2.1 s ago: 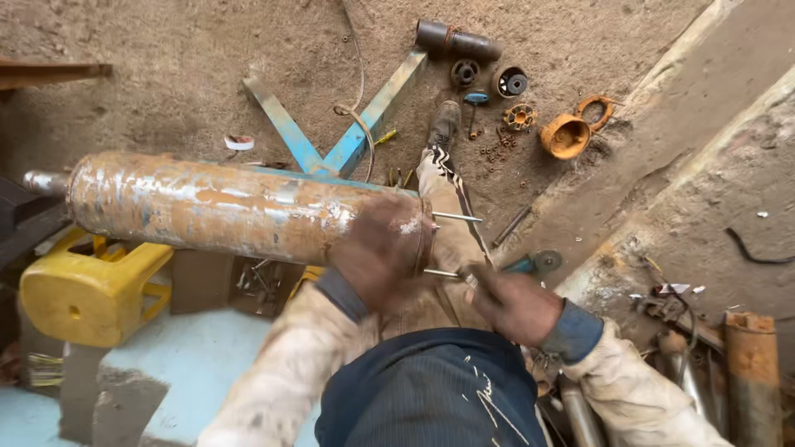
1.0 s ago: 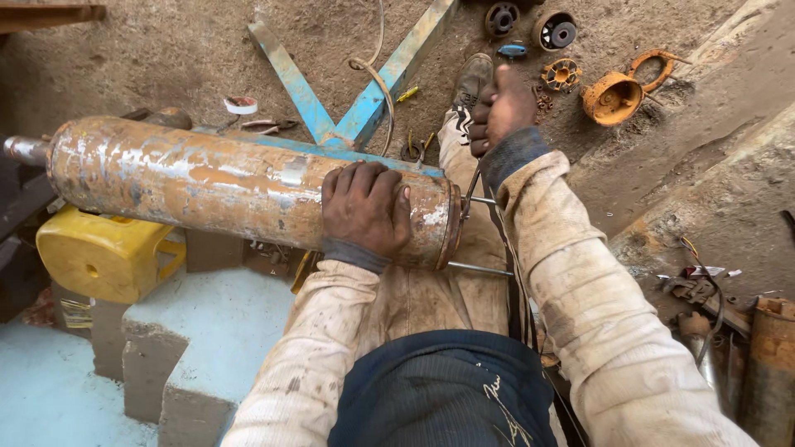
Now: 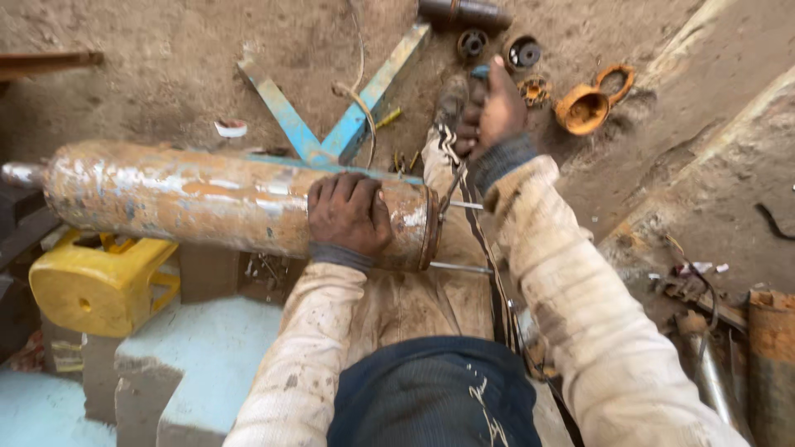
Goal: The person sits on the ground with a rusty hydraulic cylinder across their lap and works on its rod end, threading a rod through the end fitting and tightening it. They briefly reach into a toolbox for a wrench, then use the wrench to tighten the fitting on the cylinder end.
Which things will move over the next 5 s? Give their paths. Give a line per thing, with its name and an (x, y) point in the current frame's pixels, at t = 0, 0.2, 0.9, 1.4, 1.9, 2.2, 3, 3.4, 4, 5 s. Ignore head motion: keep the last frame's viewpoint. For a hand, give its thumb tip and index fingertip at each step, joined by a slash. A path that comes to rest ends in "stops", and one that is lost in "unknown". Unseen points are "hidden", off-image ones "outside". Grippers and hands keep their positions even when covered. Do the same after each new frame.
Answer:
steel combination wrench: (458, 178) (456, 173) (502, 286) (474, 231) (459, 175) (443, 294) (442, 191) (451, 178) (496, 216) hidden
right hand: (503, 41)/(492, 93) (497, 36)/(484, 87) (482, 286)/(500, 278) (535, 245)/(514, 261) (496, 75)/(477, 110) (419, 286)/(432, 285) (457, 70)/(447, 118) (472, 59)/(471, 110) (585, 174)/(535, 218) (412, 339)/(435, 328)

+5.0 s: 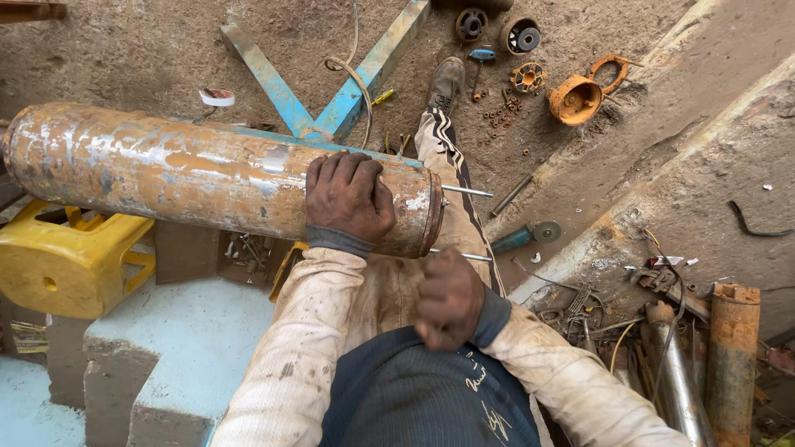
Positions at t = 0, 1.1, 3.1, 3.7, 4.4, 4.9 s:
steel combination wrench: hidden (462, 162) (449, 282) (459, 161) (493, 235) (458, 160)
left hand: (379, 181)/(376, 167) (400, 187)/(399, 164) (404, 187)/(399, 171) stops
right hand: (415, 330)/(438, 318) (515, 44)/(483, 98) (422, 260)/(430, 231) (509, 45)/(484, 105) (527, 244)/(501, 248) (498, 33)/(475, 96)

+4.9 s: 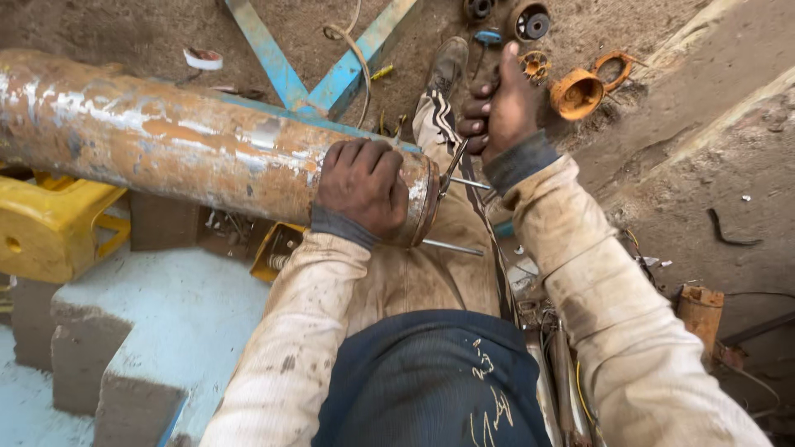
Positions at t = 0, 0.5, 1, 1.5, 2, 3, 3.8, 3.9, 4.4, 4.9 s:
rusty metal cylinder with threaded rods: (209, 147) (207, 147) (207, 144) (209, 146) (200, 146) (198, 145) (191, 147) (191, 142) (192, 148) (197, 147)
steel combination wrench: (458, 154) (447, 253) (470, 158) (458, 154) (452, 239) (447, 289) (467, 144) (463, 150) (490, 174) (465, 146)
right hand: (515, 21)/(483, 86) (427, 302)/(439, 280) (561, 39)/(514, 99) (516, 22)/(485, 87) (434, 338)/(457, 306) (427, 348)/(440, 321) (529, 17)/(491, 76) (522, 36)/(488, 92) (585, 101)/(534, 140) (530, 13)/(498, 80)

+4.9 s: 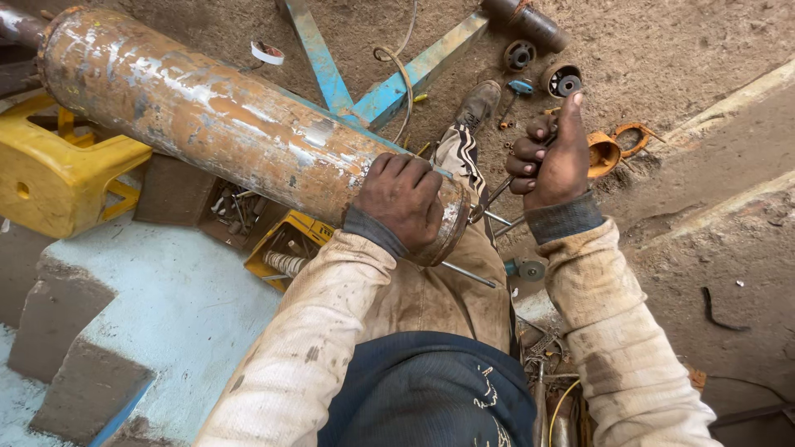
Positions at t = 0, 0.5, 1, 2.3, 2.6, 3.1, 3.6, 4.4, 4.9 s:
rusty metal cylinder with threaded rods: (255, 138) (251, 131) (315, 164) (410, 255) (380, 226) (339, 171) (271, 142) (300, 158) (414, 254)
steel combination wrench: (506, 185) (473, 348) (531, 323) (516, 348) (543, 348) (549, 195) (506, 179) (599, 319) (522, 387)
left hand: (434, 198)/(435, 179) (438, 199)/(438, 180) (478, 220)/(477, 213) (486, 253)/(489, 238) (492, 250)/(488, 237) (428, 199)/(441, 162) (405, 194)/(412, 161) (485, 223)/(492, 210) (490, 254)/(483, 230)
right hand: (592, 79)/(547, 132) (461, 345)/(465, 333) (584, 305)/(542, 314) (538, 340)/(512, 333) (564, 341)/(545, 331) (586, 141)/(540, 165) (515, 143)/(498, 170) (614, 290)/(590, 291) (546, 364)/(510, 363)

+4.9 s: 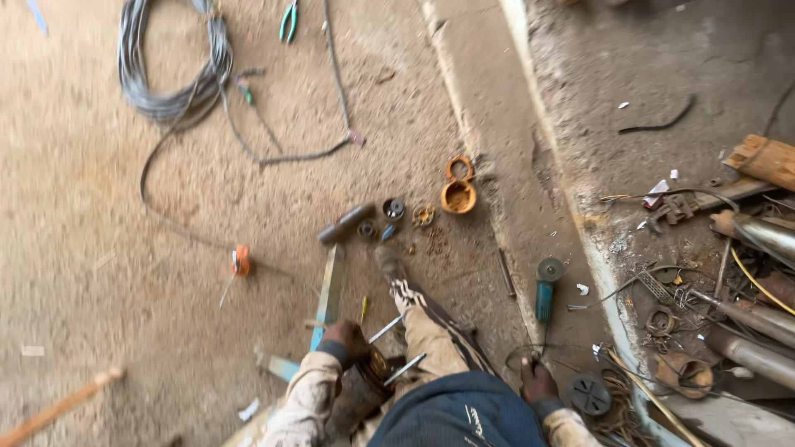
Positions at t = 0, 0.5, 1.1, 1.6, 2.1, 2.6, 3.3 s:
rusty metal cylinder with threaded rods: (348, 400) (344, 415) (348, 416) (343, 414) (335, 416) (333, 418) (301, 428)
steel combination wrench: (532, 365) (529, 395) (542, 428) (542, 409) (538, 401) (539, 395) (530, 384)
left hand: (378, 348)/(368, 342) (386, 351)/(377, 346) (391, 353)/(384, 351) (382, 351)/(380, 347) (385, 352)/(374, 352) (383, 349)/(369, 345) (383, 353)/(370, 346)
right hand: (510, 337)/(512, 363) (512, 366)/(507, 387) (527, 395)/(519, 417) (525, 378)/(517, 394) (519, 370)/(512, 392) (518, 365)/(512, 386) (509, 355)/(506, 375)

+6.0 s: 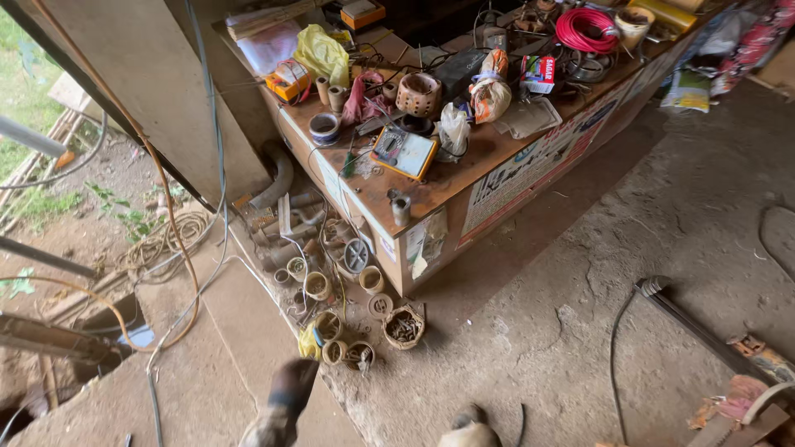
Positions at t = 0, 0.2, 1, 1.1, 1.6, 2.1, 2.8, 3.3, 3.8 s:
steel combination wrench: hidden hidden hidden hidden hidden (483, 154) (496, 143) (515, 139) (521, 138)
yellow analog multimeter: (404, 151) (404, 151) (404, 151) (404, 151) (398, 157) (437, 128) (450, 123) (454, 131) (456, 137)
left hand: (323, 355)/(318, 354) (362, 230)/(364, 226) (380, 167)/(380, 166) (379, 168)/(380, 167) (375, 174)/(376, 172) (369, 169)/(369, 171) (418, 176)/(418, 180) (400, 157)/(390, 150) (375, 156)/(369, 162)

